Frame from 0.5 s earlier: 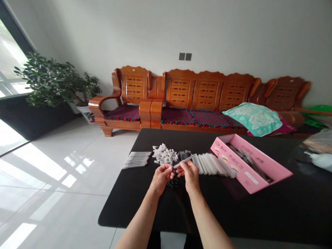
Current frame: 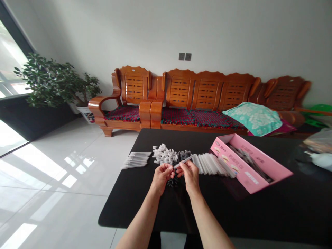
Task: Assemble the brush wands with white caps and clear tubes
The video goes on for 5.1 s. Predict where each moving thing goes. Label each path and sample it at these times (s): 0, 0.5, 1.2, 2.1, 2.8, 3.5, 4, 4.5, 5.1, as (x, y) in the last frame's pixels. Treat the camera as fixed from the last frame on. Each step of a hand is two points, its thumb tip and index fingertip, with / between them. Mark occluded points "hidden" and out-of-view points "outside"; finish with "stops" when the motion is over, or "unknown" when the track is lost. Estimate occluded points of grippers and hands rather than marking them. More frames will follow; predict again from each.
clear plastic tube: (183, 162) (183, 162) (184, 163) (184, 162) (184, 163) (186, 171) (186, 172) (168, 170) (167, 170)
left hand: (174, 167)/(172, 169) (174, 167)/(173, 172) (175, 167)/(174, 169) (173, 164)/(174, 169) (175, 167)/(174, 172) (158, 165)/(158, 165) (165, 171)/(166, 168) (159, 161)/(159, 160) (162, 161)/(163, 159)
right hand: (180, 162)/(180, 164) (181, 162)/(180, 164) (182, 162)/(181, 165) (181, 162)/(180, 164) (181, 163)/(180, 165) (185, 171)/(184, 174) (185, 173)/(183, 174) (173, 176)/(170, 180) (171, 175)/(171, 182)

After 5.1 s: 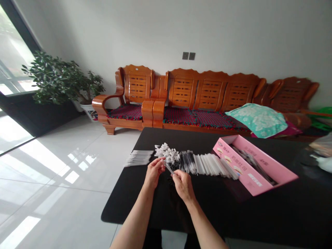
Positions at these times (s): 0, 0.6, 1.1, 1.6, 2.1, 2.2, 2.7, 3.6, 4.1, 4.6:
clear plastic tube: (169, 169) (168, 168) (157, 164) (126, 169) (137, 169) (137, 165) stops
clear plastic tube: hidden hidden hidden hidden hidden hidden (205, 165) (190, 170) (190, 172) (193, 169)
white cap: (163, 160) (163, 162) (146, 160) (136, 165) (126, 169) hidden hidden hidden hidden hidden
left hand: (164, 160)/(165, 158) (163, 159)/(166, 159) (145, 157)/(146, 156) (123, 164)/(123, 164) (130, 165)/(126, 161) (134, 165)/(129, 161) (135, 163)/(132, 160) (160, 167)/(161, 166) (173, 174)/(173, 174) (172, 166)/(171, 164)
right hand: (174, 174)/(173, 181) (171, 172)/(171, 182) (178, 168)/(176, 174) (183, 170)/(182, 175) (184, 171)/(182, 175) (183, 171)/(182, 175) (202, 166)/(201, 167) (189, 171)/(189, 174) (189, 171)/(189, 176) (192, 170)/(191, 172)

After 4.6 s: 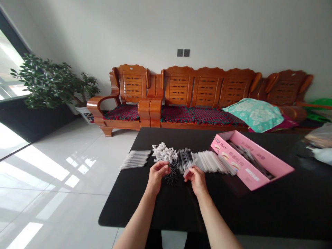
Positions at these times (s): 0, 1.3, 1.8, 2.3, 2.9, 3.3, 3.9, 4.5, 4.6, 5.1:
clear plastic tube: (190, 167) (183, 172) (184, 172) (185, 172) (199, 158) (202, 157) (198, 159) (185, 165) (187, 166) (186, 169)
thin black-tipped wand: hidden hidden hidden (179, 159) (177, 165) (179, 167) (179, 169) (182, 168) hidden hidden
left hand: (168, 166)/(168, 164) (163, 170)/(165, 169) (172, 165)/(173, 166) (176, 164)/(176, 165) (169, 173)/(171, 174) (169, 176)/(171, 177) (170, 175)/(172, 177) (180, 172)/(179, 168) (173, 167)/(172, 164) (165, 172)/(167, 171)
right hand: (189, 168)/(189, 170) (183, 172)/(182, 173) (183, 173)/(183, 174) (184, 173)/(183, 175) (195, 159)/(195, 161) (197, 157)/(198, 159) (194, 159)/(195, 163) (185, 166)/(183, 167) (187, 167)/(186, 167) (187, 169)/(186, 170)

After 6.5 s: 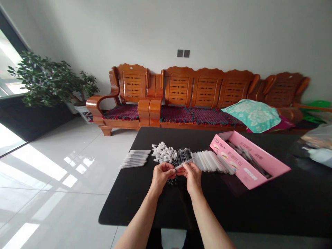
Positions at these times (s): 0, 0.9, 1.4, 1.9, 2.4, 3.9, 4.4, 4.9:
clear plastic tube: (184, 163) (185, 163) (185, 163) (185, 163) (184, 164) (185, 163) (186, 168) (185, 171)
left hand: (177, 169)/(174, 170) (177, 167)/(175, 172) (176, 166)/(176, 173) (176, 166)/(175, 173) (178, 168)/(175, 170) (177, 167)/(175, 173) (157, 162)/(157, 162) (162, 166)/(161, 167)
right hand: (184, 163)/(183, 166) (184, 163)/(184, 166) (184, 163)/(184, 166) (184, 163)/(183, 166) (184, 163)/(183, 166) (183, 163)/(182, 166) (183, 168)/(183, 172) (183, 170)/(182, 173)

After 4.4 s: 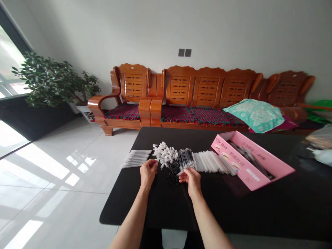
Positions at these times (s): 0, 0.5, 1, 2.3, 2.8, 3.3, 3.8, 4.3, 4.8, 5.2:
clear plastic tube: (187, 168) (186, 171) (168, 168) (166, 168) (156, 168) (122, 172) (134, 167) stops
white cap: hidden (159, 163) (157, 160) (161, 161) (145, 162) hidden hidden hidden hidden hidden
left hand: (158, 162)/(158, 162) (163, 166)/(162, 167) (158, 158)/(157, 157) (161, 158)/(162, 161) (144, 158)/(144, 160) (118, 166)/(119, 167) (136, 166)/(135, 163) (136, 163)/(136, 160) stops
right hand: (184, 169)/(184, 172) (184, 171)/(183, 173) (172, 174)/(169, 179) (170, 172)/(169, 179) (172, 169)/(172, 178) (182, 170)/(180, 174) (183, 171)/(182, 177) (191, 166)/(189, 169) (195, 161)/(194, 161) (193, 160)/(193, 166)

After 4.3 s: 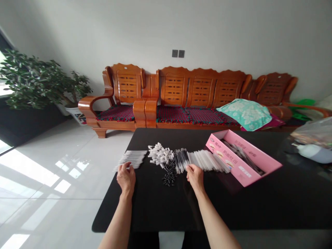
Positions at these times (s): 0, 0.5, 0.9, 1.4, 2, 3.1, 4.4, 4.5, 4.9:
clear plastic tube: hidden (191, 157) (189, 160) (191, 167) (189, 167) (189, 145) (189, 146) (188, 147) (176, 150)
thin black-tipped wand: hidden hidden hidden hidden (180, 157) (170, 149) (170, 152) stops
left hand: (131, 165)/(131, 163) (131, 166)/(132, 163) (131, 166)/(133, 163) (168, 162)/(170, 163) (180, 162)/(179, 162) (163, 155)/(164, 156) (161, 155)/(163, 156) (162, 155)/(163, 156) (166, 155)/(167, 153)
right hand: (187, 165)/(185, 169) (191, 161)/(190, 161) (189, 160)/(188, 166) (190, 166)/(190, 169) (189, 166)/(188, 170) (184, 147)/(185, 147) (184, 148)/(184, 147) (182, 149)/(183, 148) (171, 152)/(171, 153)

